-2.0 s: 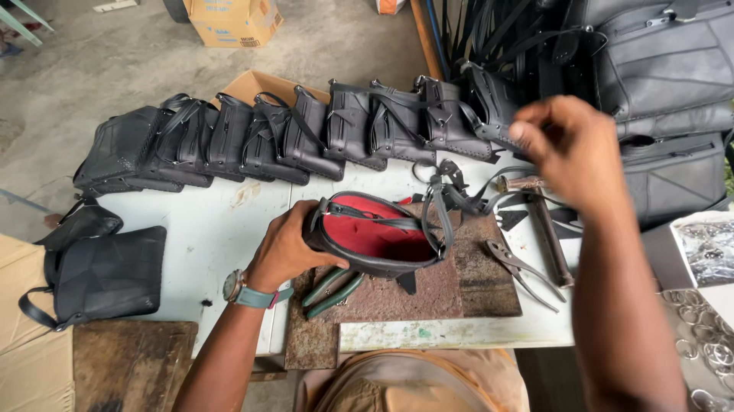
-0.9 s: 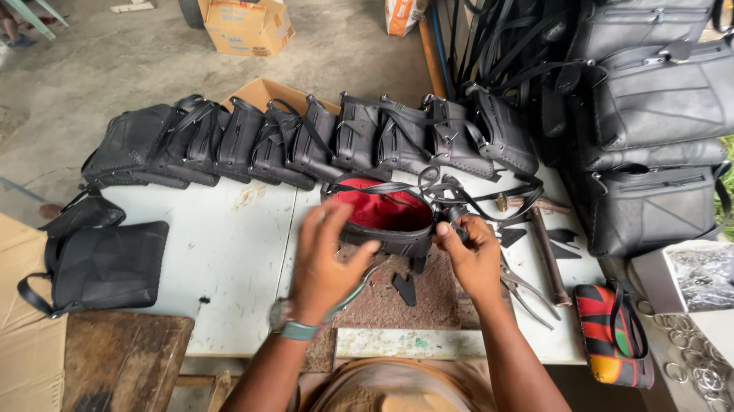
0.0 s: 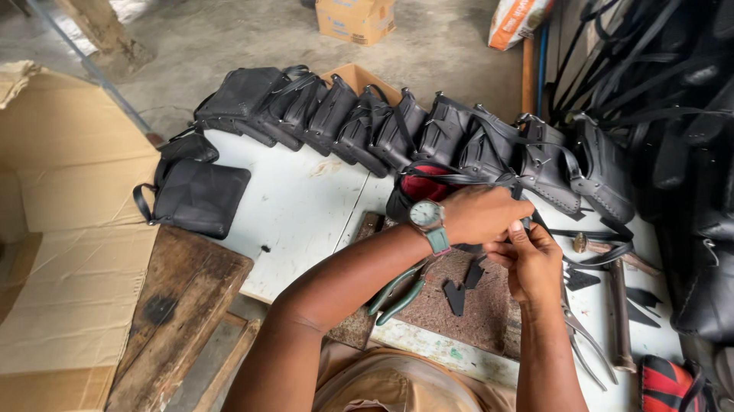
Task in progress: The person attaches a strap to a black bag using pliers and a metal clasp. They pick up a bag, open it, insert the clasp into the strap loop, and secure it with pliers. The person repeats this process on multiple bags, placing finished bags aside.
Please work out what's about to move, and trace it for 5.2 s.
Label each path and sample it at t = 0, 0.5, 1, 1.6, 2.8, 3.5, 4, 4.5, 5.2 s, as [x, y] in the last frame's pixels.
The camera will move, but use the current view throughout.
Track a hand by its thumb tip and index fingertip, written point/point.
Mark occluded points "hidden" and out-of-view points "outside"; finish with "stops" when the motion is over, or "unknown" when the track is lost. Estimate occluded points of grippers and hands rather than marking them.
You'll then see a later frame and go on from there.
black bag with red lining: [430, 192] [447, 179] [468, 182] [472, 163] [497, 147] [493, 141] [483, 126] [465, 123] [471, 131]
left hand: [515, 225]/[511, 216] [520, 209]/[521, 202] [527, 203]/[535, 186] [523, 178]/[536, 165] [504, 130]/[515, 115] [500, 123]/[492, 120] [506, 150]/[500, 139] [500, 123]/[492, 131] [492, 97]/[482, 113]
right hand: [516, 223]/[508, 228] [526, 218]/[549, 201] [544, 210]/[549, 201] [540, 186]/[544, 177] [539, 127]/[549, 114] [506, 141]/[519, 126] [506, 141]/[525, 122] [497, 137]/[511, 118] [489, 107]/[503, 98]

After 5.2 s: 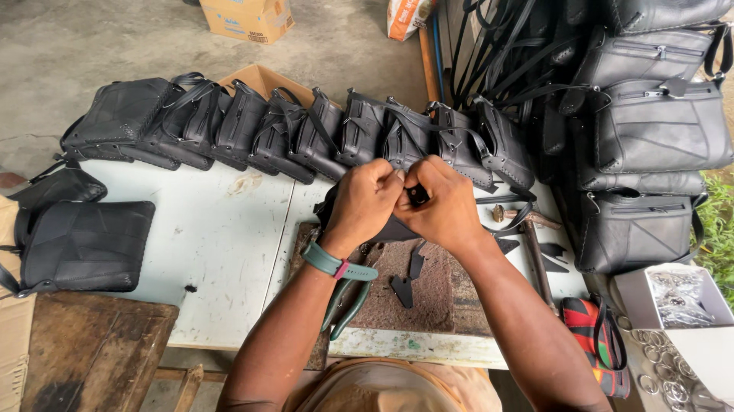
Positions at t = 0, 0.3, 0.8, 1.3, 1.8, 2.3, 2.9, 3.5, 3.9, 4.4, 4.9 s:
black bag with red lining: [384, 217] [372, 218] [360, 211] [387, 198] [406, 179] [391, 155] stops
green-handled pliers: [353, 295] [353, 295] [353, 295] [353, 295] [353, 295] [353, 295] [364, 253] [359, 203] [330, 201] stops
silver slip-joint pliers: [494, 275] [494, 275] [494, 275] [494, 275] [494, 275] [494, 275] [494, 275] [494, 275] [494, 275] [488, 257] [490, 248]
left hand: [400, 174]/[392, 190] [383, 171]/[381, 182] [334, 163]/[325, 173] [344, 171]/[334, 167] [378, 183]/[359, 144] [337, 197]/[320, 170] [366, 290]/[357, 244] [348, 225]/[350, 204] [313, 269]/[313, 253] [323, 254]/[324, 254] [380, 228]/[385, 227]
right hand: [399, 192]/[414, 183] [395, 211]/[400, 188] [381, 207]/[387, 190] [422, 192]/[436, 174] [448, 178]/[454, 161] [477, 239]/[485, 216] [501, 305]/[509, 280] [512, 303]/[476, 340] [468, 275]/[485, 252] [487, 281]/[504, 261] [493, 263]/[506, 253]

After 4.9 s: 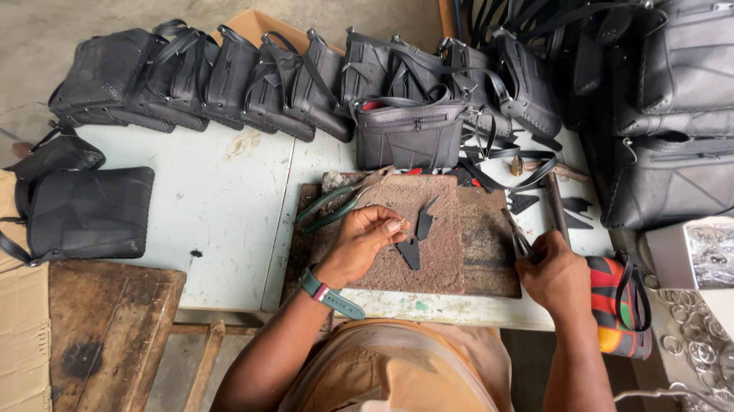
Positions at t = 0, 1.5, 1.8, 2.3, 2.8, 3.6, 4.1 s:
silver slip-joint pliers: [520, 238] [439, 220] [440, 218] [474, 218] [451, 225] [423, 214] [423, 214]
small metal ring clasp: [404, 227] [420, 193] [425, 186] hidden hidden hidden hidden
left hand: [396, 224]/[401, 222] [409, 198]/[412, 191] [401, 201]/[409, 206] [383, 271]/[384, 267] [382, 258]/[384, 259] [363, 260]/[361, 258] [391, 248]/[390, 248]
right hand: [523, 256]/[539, 244] [429, 233]/[442, 233] [429, 235]/[442, 243] [458, 233]/[460, 242] [429, 252]/[447, 251] [415, 239]/[431, 237] [415, 241]/[432, 239]

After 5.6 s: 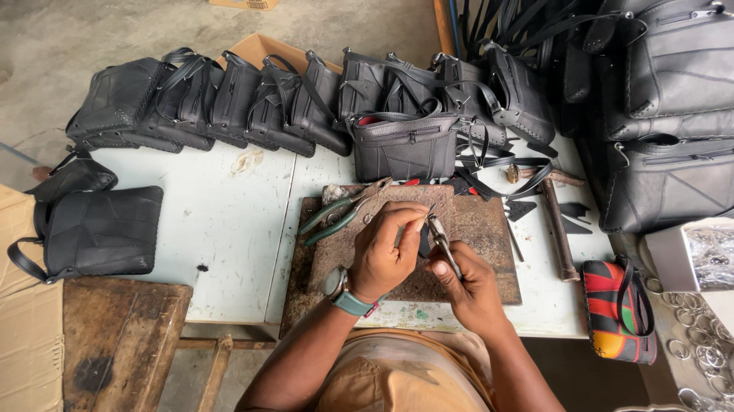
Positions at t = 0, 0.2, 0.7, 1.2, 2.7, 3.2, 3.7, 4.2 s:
silver slip-joint pliers: [443, 244] [439, 236] [436, 237] [451, 257] [464, 248] [461, 247] [460, 251] [454, 253]
small metal ring clasp: [431, 213] [431, 207] [428, 208] [428, 236] [451, 222] [451, 219] [445, 225] [436, 228]
left hand: [417, 219]/[417, 212] [417, 209]/[416, 202] [416, 209]/[420, 203] [423, 231]/[424, 226] [441, 222]/[447, 213] [440, 223]/[440, 214] [433, 231]/[431, 222] [425, 227]/[422, 222]
right hand: [432, 265]/[428, 265] [425, 256]/[425, 255] [425, 257]/[426, 251] [451, 283]/[445, 290] [457, 269]/[450, 269] [451, 265]/[455, 270] [459, 272]/[457, 292] [456, 280]/[449, 294]

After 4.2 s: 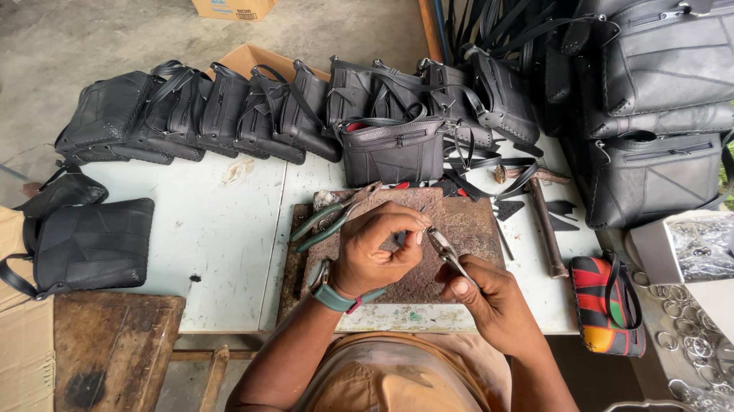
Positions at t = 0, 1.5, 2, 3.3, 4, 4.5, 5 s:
silver slip-joint pliers: [448, 254] [482, 209] [480, 207] [451, 248] [450, 244] [452, 252] [466, 233]
small metal ring clasp: [430, 230] [437, 237] [446, 238] [435, 222] [436, 218] [436, 226] [452, 211]
left hand: [419, 229]/[416, 224] [424, 242]/[426, 237] [438, 244]/[435, 232] [425, 233]/[424, 220] [432, 230]/[428, 219] [431, 235]/[432, 224] [319, 249]/[323, 221]
right hand: [452, 280]/[445, 295] [438, 245]/[437, 240] [463, 239]/[445, 234] [442, 268]/[443, 258] [440, 262]/[453, 267] [439, 269]/[468, 275] [456, 240]/[476, 250]

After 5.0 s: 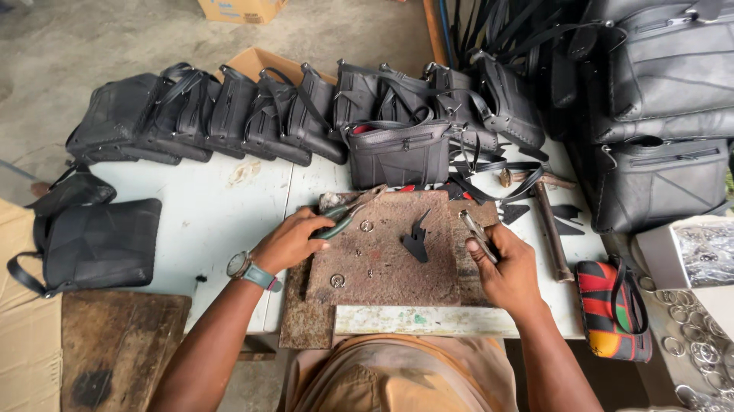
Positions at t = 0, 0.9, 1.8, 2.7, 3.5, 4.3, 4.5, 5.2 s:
green-handled pliers: [342, 214] [414, 233] [411, 242] [405, 240] [400, 235] [435, 247] [448, 261] [419, 246]
silver slip-joint pliers: [477, 235] [494, 218] [497, 227] [495, 230] [490, 235] [482, 221] stops
small metal ring clasp: [463, 213] [469, 198] [464, 212] [460, 220] [457, 221] [463, 201] stops
left hand: [329, 249]/[333, 221] [392, 280]/[417, 247] [380, 277]/[405, 253] [366, 267]/[381, 257] [361, 254]/[369, 244] [429, 289]/[439, 285] [447, 297]/[454, 294] [406, 283]/[417, 257]
right hand: [467, 241]/[487, 251] [499, 230]/[514, 226] [509, 238]/[519, 222] [510, 239]/[523, 225] [508, 250]/[514, 234] [482, 229]/[491, 231] [475, 221]/[484, 226] [470, 226]/[485, 236]

